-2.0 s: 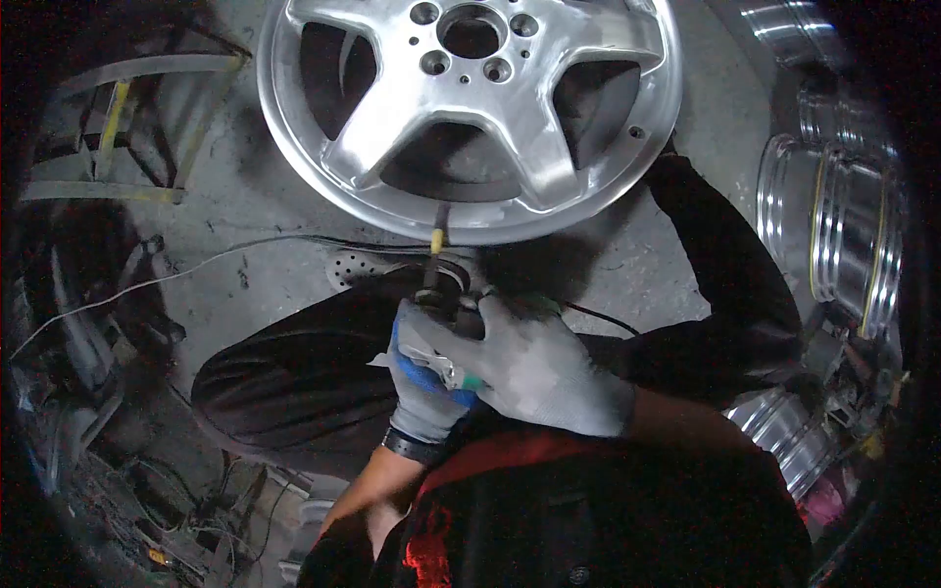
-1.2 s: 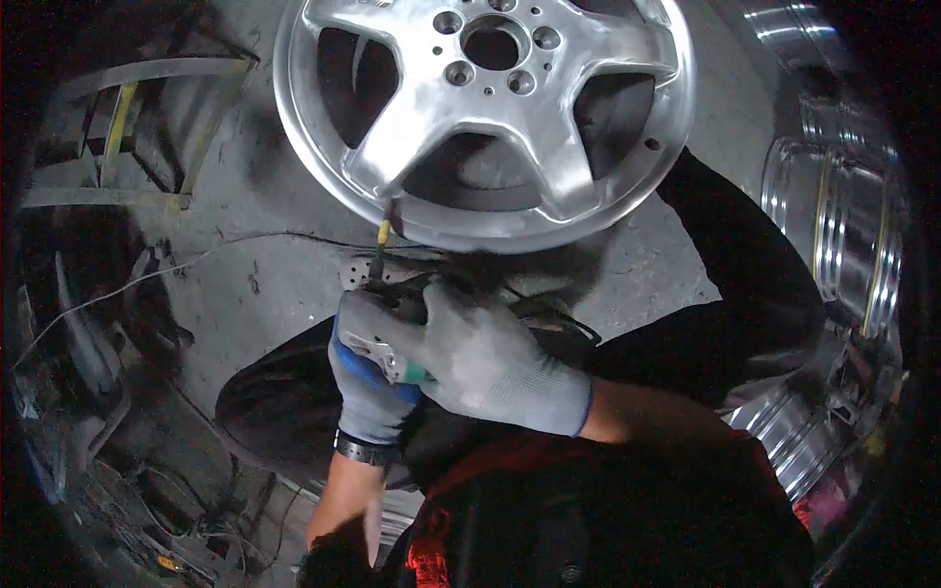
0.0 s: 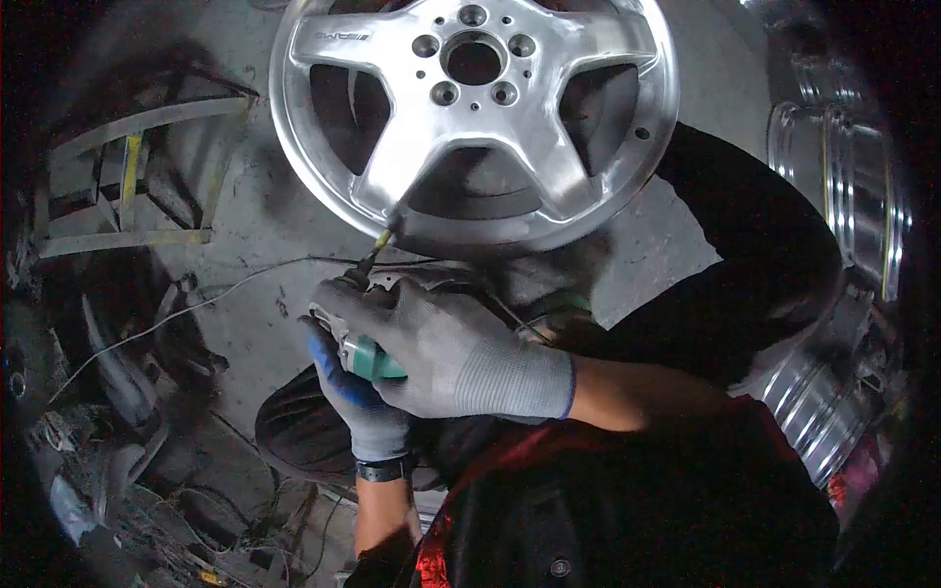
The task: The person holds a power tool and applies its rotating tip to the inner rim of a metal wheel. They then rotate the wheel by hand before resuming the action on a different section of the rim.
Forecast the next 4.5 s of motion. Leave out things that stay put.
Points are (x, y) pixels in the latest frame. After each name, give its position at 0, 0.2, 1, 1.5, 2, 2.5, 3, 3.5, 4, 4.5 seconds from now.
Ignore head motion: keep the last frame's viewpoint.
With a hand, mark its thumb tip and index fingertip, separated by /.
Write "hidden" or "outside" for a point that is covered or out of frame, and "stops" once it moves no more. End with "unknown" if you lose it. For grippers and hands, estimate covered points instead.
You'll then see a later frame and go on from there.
green and grey angle grinder with sanding tip: (365, 345) (386, 344) (375, 338) (403, 354) (387, 345) (386, 342) (439, 330) (437, 314) (448, 308) (421, 329)
left hand: (304, 325)/(340, 278) (331, 320)/(368, 279) (325, 346)/(349, 303) (350, 344)/(372, 302) (337, 337)/(349, 306) (344, 339)/(335, 321) (381, 334)/(372, 310) (364, 319)/(398, 273) (373, 303)/(411, 268) (352, 334)/(365, 303)
right hand: (386, 374)/(330, 279) (413, 359)/(367, 278) (413, 349)/(355, 276) (438, 378)/(373, 301) (429, 345)/(370, 281) (426, 334)/(366, 273) (465, 337)/(413, 247) (462, 335)/(413, 234) (470, 326)/(420, 225) (452, 340)/(394, 248)

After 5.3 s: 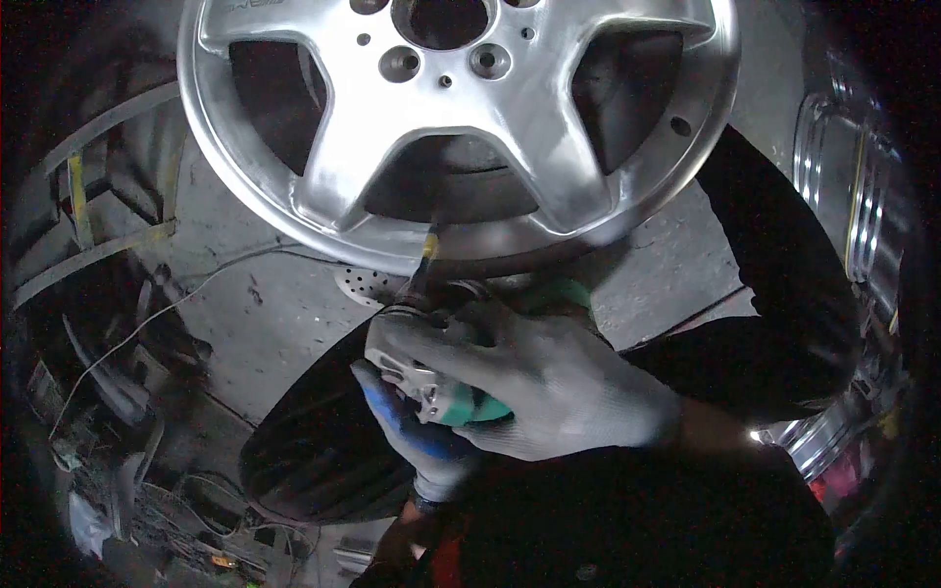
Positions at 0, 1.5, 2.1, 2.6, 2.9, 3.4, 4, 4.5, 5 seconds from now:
green and grey angle grinder with sanding tip: (438, 388) (422, 406) (414, 410) (414, 410) (354, 413) (346, 425) (342, 427) (354, 431) (369, 432)
left hand: (354, 371)/(397, 315) (345, 387)/(373, 330) (341, 388)/(361, 335) (346, 386)/(357, 338) (298, 394)/(315, 344) (290, 405)/(304, 359) (290, 408)/(304, 359) (299, 412)/(311, 366) (312, 417)/(328, 374)
right hand: (472, 416)/(397, 317) (453, 427)/(382, 353) (448, 430)/(371, 363) (446, 431)/(374, 367) (392, 434)/(312, 381) (382, 440)/(307, 397) (374, 439)/(300, 396) (380, 450)/(305, 404) (398, 448)/(328, 405)

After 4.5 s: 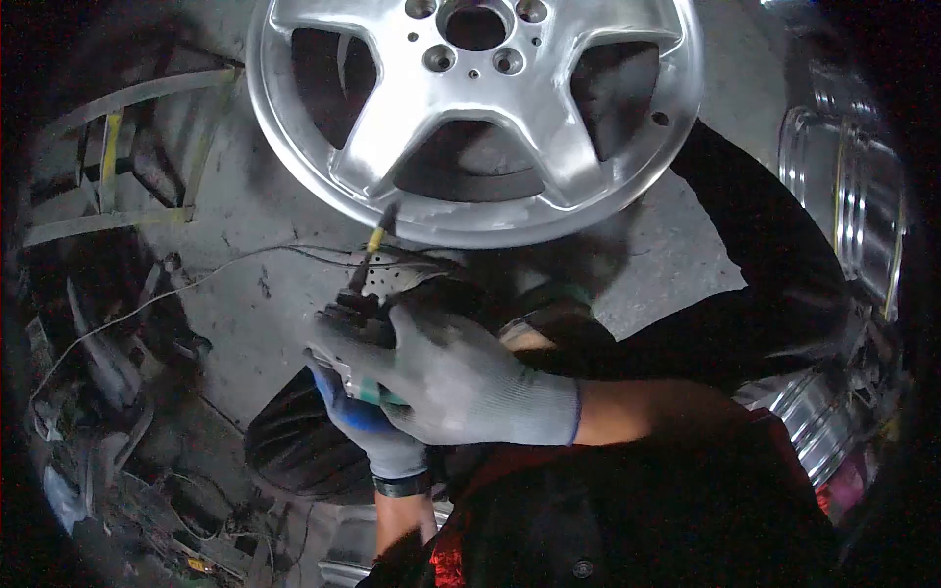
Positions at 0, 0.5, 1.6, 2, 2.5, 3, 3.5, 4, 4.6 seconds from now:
green and grey angle grinder with sanding tip: (365, 375) (380, 378) (424, 385) (502, 368) (450, 373) (415, 363) (485, 353) (507, 338) (514, 321)
left hand: (309, 360)/(328, 313) (322, 364)/(347, 316) (363, 365)/(389, 319) (425, 344)/(464, 304) (374, 355)/(411, 306) (349, 349)/(380, 302) (408, 339)/(437, 294) (436, 335)/(454, 285) (490, 329)/(471, 280)
right hand: (390, 395)/(325, 323) (408, 398)/(346, 335) (452, 401)/(385, 346) (527, 397)/(472, 334) (474, 393)/(412, 338) (455, 391)/(385, 321) (509, 389)/(449, 305) (525, 379)/(469, 281) (537, 362)/(479, 253)

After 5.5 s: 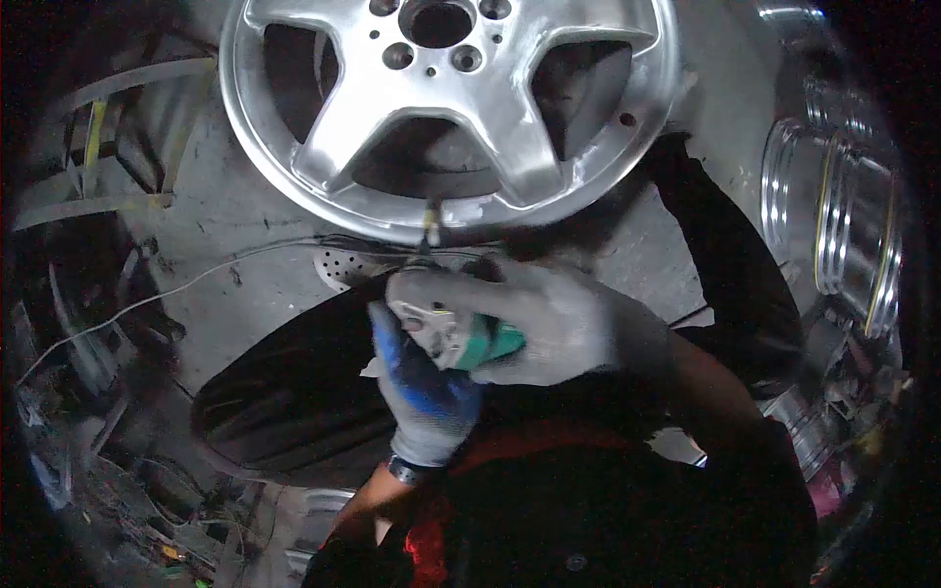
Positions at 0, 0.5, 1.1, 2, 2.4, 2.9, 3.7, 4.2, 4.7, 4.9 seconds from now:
green and grey angle grinder with sanding tip: (456, 331) (489, 316) (516, 317) (462, 328) (452, 346) (485, 349) (496, 367) (493, 370) (477, 375) (452, 374)
left hand: (392, 311)/(432, 267) (385, 291)/(444, 254) (439, 290)/(493, 260) (375, 303)/(420, 264) (372, 328)/(412, 290) (409, 318)/(451, 289) (424, 320)/(471, 301) (423, 322)/(467, 307) (409, 329)/(457, 308) (390, 329)/(433, 308)
right hand: (492, 366)/(430, 275) (520, 350)/(466, 251) (540, 360)/(485, 256) (494, 367)/(431, 277) (487, 380)/(424, 302) (507, 384)/(455, 310) (518, 388)/(461, 341) (512, 390)/(454, 349) (500, 394)/(438, 357) (482, 390)/(417, 355)

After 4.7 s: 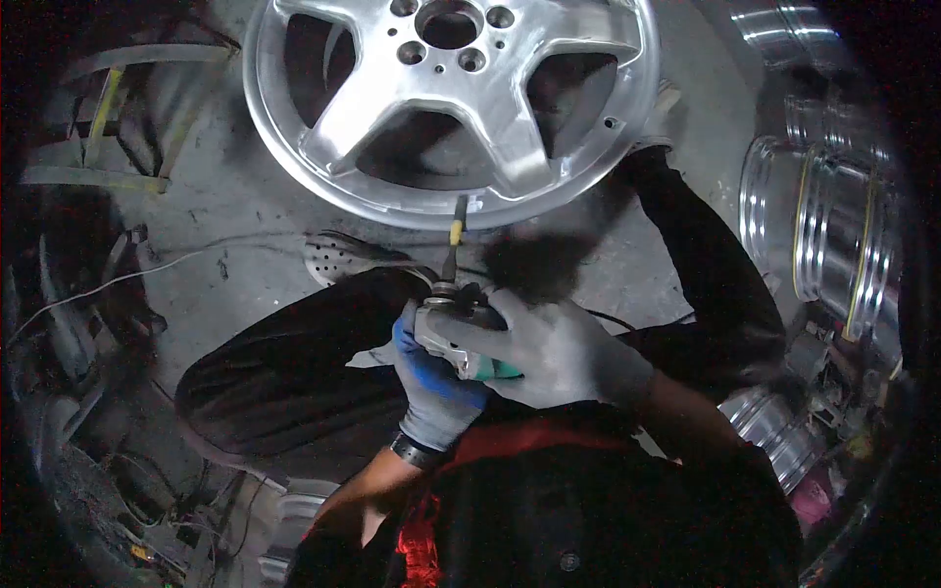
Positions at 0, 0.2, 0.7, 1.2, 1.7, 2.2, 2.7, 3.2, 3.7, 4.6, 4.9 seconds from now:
green and grey angle grinder with sanding tip: (469, 350) (443, 350) (519, 346) (511, 351) (457, 352) (454, 346) (435, 348) (342, 331) (324, 329) (349, 316) (489, 267)
left hand: (402, 305)/(450, 286) (383, 306)/(426, 287) (456, 300)/(503, 287) (447, 307)/(485, 292) (403, 309)/(438, 294) (395, 307)/(431, 287) (385, 305)/(419, 289) (289, 302)/(322, 279) (283, 294)/(310, 272) (269, 305)/(306, 265) (491, 357)/(403, 222)
right hand: (492, 369)/(434, 321) (474, 365)/(413, 320) (539, 375)/(494, 320) (534, 375)/(489, 329) (486, 371)/(427, 325) (483, 367)/(424, 319) (464, 366)/(398, 319) (374, 340)/(308, 293) (355, 341)/(290, 286) (381, 351)/(314, 269) (487, 339)/(488, 174)

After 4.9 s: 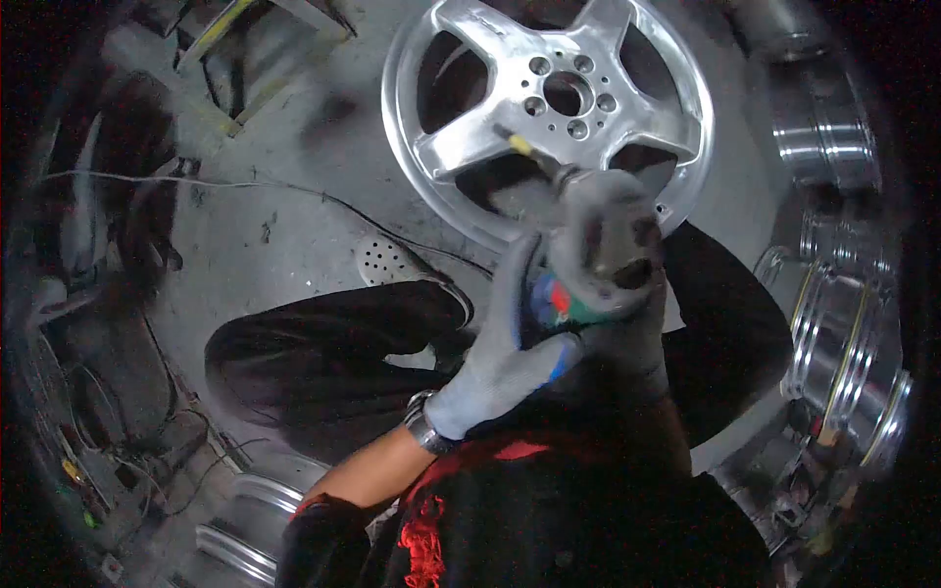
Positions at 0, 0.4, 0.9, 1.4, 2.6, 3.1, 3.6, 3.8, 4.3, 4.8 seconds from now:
green and grey angle grinder with sanding tip: (591, 275) (585, 260) (540, 303) (525, 316) (484, 287) (475, 268) (471, 275) (488, 298) (498, 309) (601, 341)
left hand: (573, 344)/(530, 227) (576, 369)/(563, 307) (530, 266)/(528, 242) (548, 252)/(530, 267) (486, 254)/(500, 218) (479, 240)/(500, 209) (473, 249)/(494, 203) (486, 272)/(506, 229) (495, 280)/(515, 241) (604, 403)/(593, 302)
right hand: (589, 319)/(598, 214) (617, 243)/(566, 232) (583, 258)/(548, 244) (572, 265)/(523, 251) (491, 238)/(481, 226) (466, 227)/(463, 218) (506, 230)/(468, 215) (495, 264)/(467, 251) (514, 268)/(488, 256) (572, 375)/(653, 262)

